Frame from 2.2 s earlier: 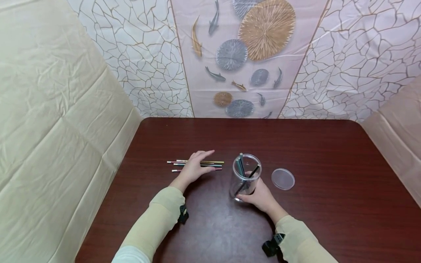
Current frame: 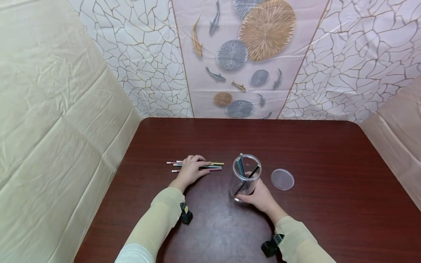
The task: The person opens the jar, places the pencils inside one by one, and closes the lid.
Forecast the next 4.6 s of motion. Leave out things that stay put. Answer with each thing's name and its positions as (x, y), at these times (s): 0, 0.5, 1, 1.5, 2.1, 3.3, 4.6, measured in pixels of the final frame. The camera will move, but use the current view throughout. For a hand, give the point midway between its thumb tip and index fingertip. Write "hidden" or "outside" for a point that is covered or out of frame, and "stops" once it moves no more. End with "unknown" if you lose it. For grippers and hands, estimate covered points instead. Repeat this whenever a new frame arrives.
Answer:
red pencil: (197, 170) (197, 170) (200, 166) (200, 164) (198, 156) (204, 146) (208, 139)
left hand: (215, 166) (214, 167) (216, 165) (214, 161) (210, 153) (203, 137) (198, 128)

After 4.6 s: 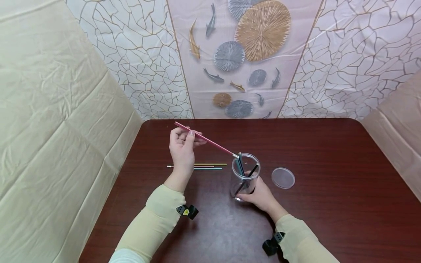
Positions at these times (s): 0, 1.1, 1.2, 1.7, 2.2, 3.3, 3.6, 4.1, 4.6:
red pencil: (207, 140) (224, 148) (226, 150) (230, 156) (234, 165) (239, 180) stops
left hand: (196, 129) (222, 137) (224, 139) (226, 145) (236, 158) (235, 162) (230, 160) stops

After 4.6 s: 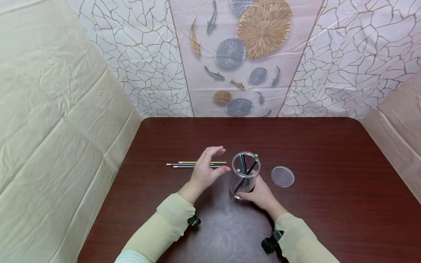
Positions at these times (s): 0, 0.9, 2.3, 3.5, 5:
left hand: (230, 158) (225, 159) (215, 162) (216, 166) (212, 165)

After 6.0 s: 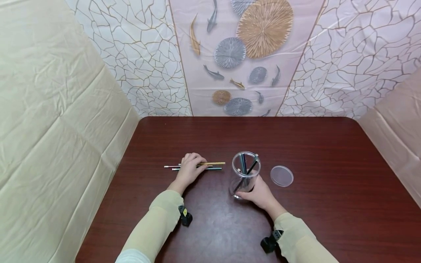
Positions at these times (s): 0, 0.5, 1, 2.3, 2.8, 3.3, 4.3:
yellow pencil: (201, 164) (201, 159) (208, 153) (201, 137) (203, 136) (212, 141) (238, 162)
left hand: (211, 165) (211, 160) (214, 155) (204, 134) (205, 132) (214, 138) (242, 156)

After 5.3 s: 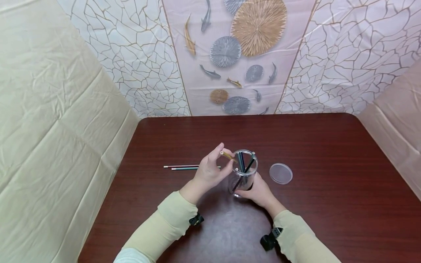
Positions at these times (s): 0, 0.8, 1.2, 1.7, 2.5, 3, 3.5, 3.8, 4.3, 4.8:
yellow pencil: (232, 159) (236, 164) (242, 169) stops
left hand: (233, 153) (237, 158) (236, 159) (229, 155) (228, 155) (224, 157) (219, 158) (217, 159) (214, 161) (212, 163)

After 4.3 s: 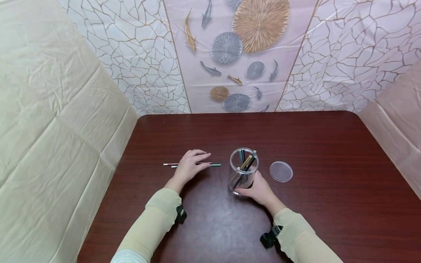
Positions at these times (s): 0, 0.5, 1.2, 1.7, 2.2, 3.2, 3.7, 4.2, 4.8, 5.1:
red pencil: (187, 164) (187, 164) (187, 164) (187, 164) (186, 164) (186, 159) (189, 151) (199, 150) (205, 145) (205, 143)
left hand: (214, 159) (212, 161) (210, 162) (209, 163) (208, 165) (206, 155) (203, 146) (203, 140) (203, 134) (199, 132)

